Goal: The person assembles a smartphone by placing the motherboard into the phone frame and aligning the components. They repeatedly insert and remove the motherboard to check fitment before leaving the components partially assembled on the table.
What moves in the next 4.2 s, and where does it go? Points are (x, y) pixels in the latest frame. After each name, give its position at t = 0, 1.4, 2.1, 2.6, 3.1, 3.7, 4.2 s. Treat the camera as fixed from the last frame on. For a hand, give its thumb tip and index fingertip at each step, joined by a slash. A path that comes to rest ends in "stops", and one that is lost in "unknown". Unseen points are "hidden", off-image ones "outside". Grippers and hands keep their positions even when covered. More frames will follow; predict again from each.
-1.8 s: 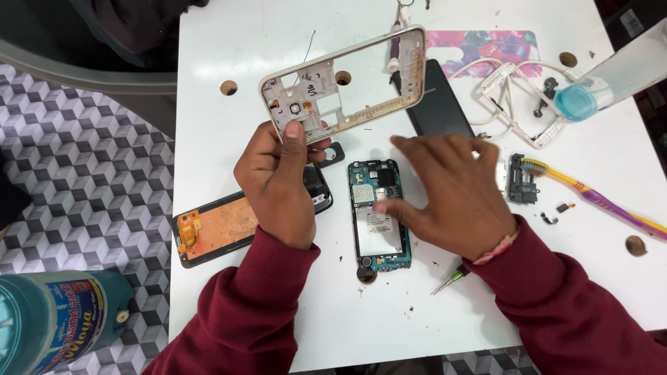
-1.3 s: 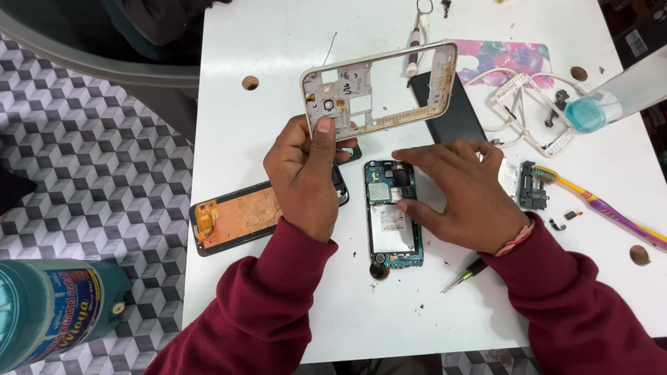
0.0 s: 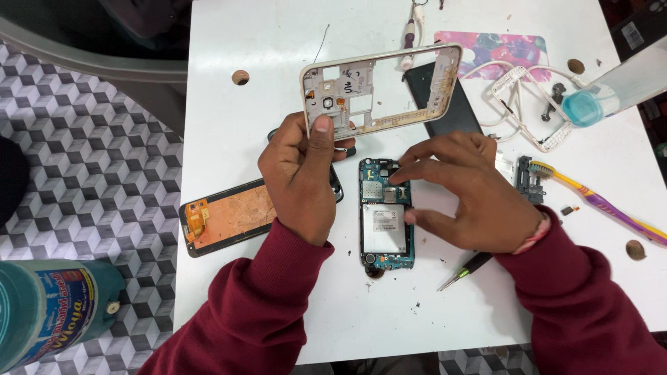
teal phone motherboard assembly: (386, 214) (386, 214) (387, 214) (387, 212) (389, 217) (384, 214) (388, 200)
right hand: (409, 220)/(398, 188) (424, 218)/(410, 209) (394, 258)/(383, 168) (390, 263)/(383, 161) (392, 267)/(389, 164) (385, 264)/(373, 181) (386, 250)/(382, 168)

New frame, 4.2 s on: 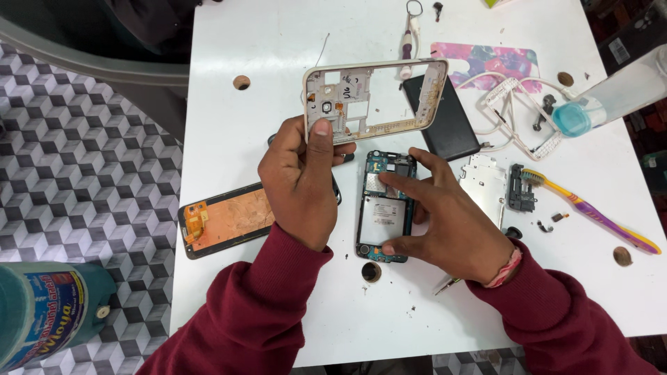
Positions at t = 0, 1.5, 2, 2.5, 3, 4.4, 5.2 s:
white phone frame: (375, 102) (372, 100) (370, 99) (328, 85) (364, 126) (400, 155) (401, 155)
teal phone motherboard assembly: (386, 206) (384, 191) (384, 191) (430, 144) (459, 126) (405, 156) (408, 157)
left hand: (322, 123)/(336, 124) (319, 122)/(336, 123) (317, 122)/(334, 122) (286, 106)/(304, 113) (324, 126)/(336, 121) (347, 151)/(368, 128) (354, 140)/(363, 122)
right hand: (383, 256)/(380, 175) (394, 232)/(389, 156) (400, 224)/(388, 168) (442, 181)/(445, 124) (466, 164)/(480, 105) (412, 184)/(394, 168) (410, 189)/(394, 171)

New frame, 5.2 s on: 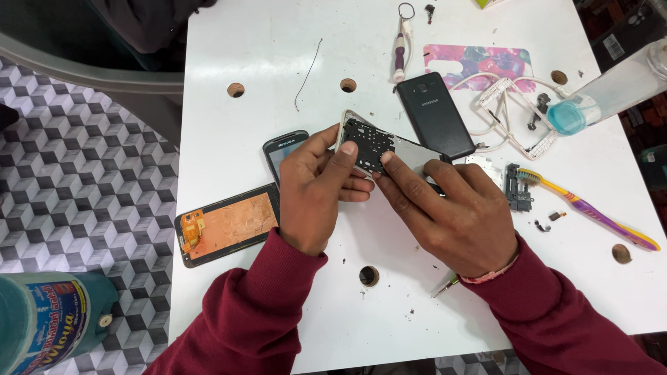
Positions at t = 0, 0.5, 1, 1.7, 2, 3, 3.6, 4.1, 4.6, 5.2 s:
white phone frame: (394, 156) (394, 156) (395, 157) (380, 165) (344, 134) (328, 95) (420, 138) (440, 140) (446, 139) (439, 140)
teal phone motherboard assembly: (400, 158) (398, 158) (398, 159) (415, 140) (432, 130) (413, 180) stops
left hand: (347, 143)/(355, 125) (336, 142)/(355, 127) (332, 140)/(355, 129) (331, 144)/(350, 130) (281, 124)/(295, 102) (263, 112)/(259, 81) (352, 150)/(360, 129) (368, 167)/(374, 146) (373, 165)/(372, 129) (372, 164)/(368, 140)
right hand: (404, 190)/(387, 173) (406, 191)/(387, 176) (409, 189)/(394, 169) (438, 163)/(446, 125) (456, 150)/(458, 109) (345, 198)/(345, 191) (390, 158)/(395, 156) (404, 153)/(398, 149) (402, 154)/(399, 156) (400, 165)/(397, 166)

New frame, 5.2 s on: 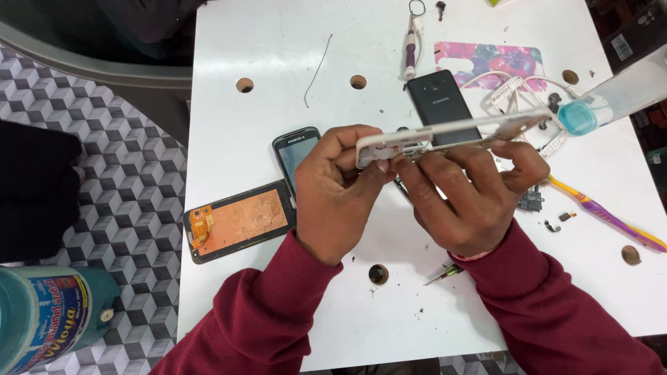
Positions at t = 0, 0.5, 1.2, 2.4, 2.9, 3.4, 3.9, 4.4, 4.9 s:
white phone frame: (451, 138) (434, 133) (443, 126) (443, 126) (444, 133) (446, 133) (443, 132) (440, 134) (435, 134)
left hand: (382, 162)/(379, 137) (370, 171)/(377, 136) (381, 155)/(393, 136) (382, 157)/(395, 142) (379, 155)/(395, 141) (381, 157)/(393, 138) (374, 152)/(388, 136) (374, 152)/(390, 137) (374, 150)/(386, 128)
right hand: (411, 162)/(408, 164) (401, 173)/(402, 173) (404, 165)/(398, 161) (399, 165)/(405, 165) (401, 165)/(410, 168) (402, 166)/(410, 170) (398, 173)/(409, 166) stops

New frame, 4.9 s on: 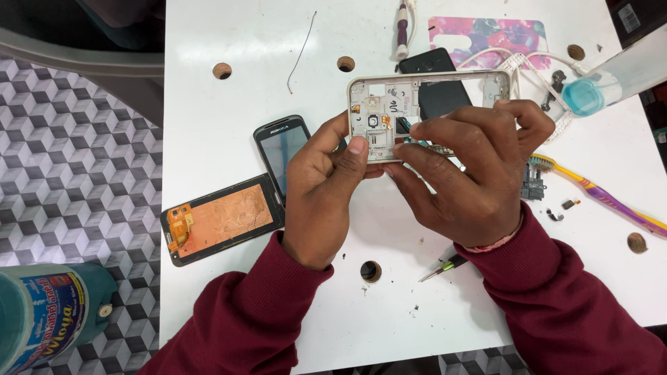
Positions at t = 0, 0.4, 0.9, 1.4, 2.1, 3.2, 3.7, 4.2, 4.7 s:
white phone frame: (428, 117) (429, 117) (429, 116) (432, 119) (433, 121) (436, 121) (447, 116) (455, 117) (471, 122)
left hand: (360, 136)/(375, 111) (359, 137)/(374, 111) (357, 138)/(372, 112) (359, 138)/(375, 114) (361, 139)/(375, 115) (363, 142)/(375, 118) (364, 145)/(373, 116) (370, 151)/(377, 120) (379, 162)/(388, 131)
right hand: (389, 164)/(404, 151) (387, 163)/(403, 153) (393, 159)/(400, 156) (388, 162)/(402, 155) (387, 166)/(402, 158) (388, 166)/(405, 157) (390, 165)/(407, 163) (390, 164)/(414, 164) (396, 162)/(415, 168)

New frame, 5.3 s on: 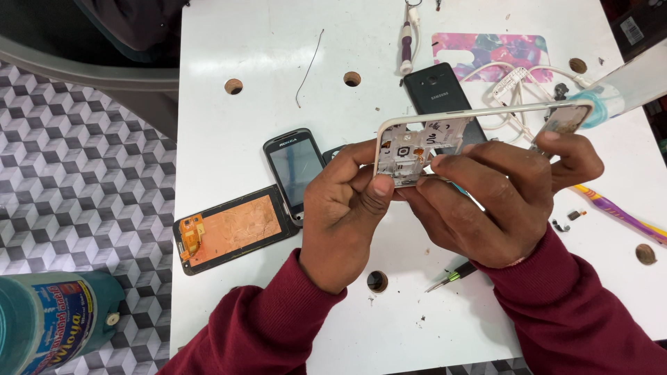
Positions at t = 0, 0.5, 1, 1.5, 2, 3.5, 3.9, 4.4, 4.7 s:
white phone frame: (479, 144) (468, 146) (436, 128) (447, 135) (450, 138) (340, 73) (346, 77) (344, 78) (348, 84)
teal phone motherboard assembly: (432, 179) (432, 179) (432, 179) (432, 179) (432, 179) (432, 179) (432, 179) (409, 188) (412, 190)
left hand: (388, 180)/(397, 150) (378, 171)/(388, 145) (356, 152)/(367, 131) (364, 158)/(376, 138) (365, 160)/(375, 137) (286, 119)/(292, 102) (287, 122)/(295, 106) stops
right hand: (402, 183)/(429, 188) (460, 191)/(466, 183) (425, 181)/(460, 156) (409, 176)/(436, 161) (410, 177)/(433, 160) (399, 184)/(426, 125) (406, 177)/(427, 134) (400, 199)/(413, 153) (414, 195)/(418, 161)

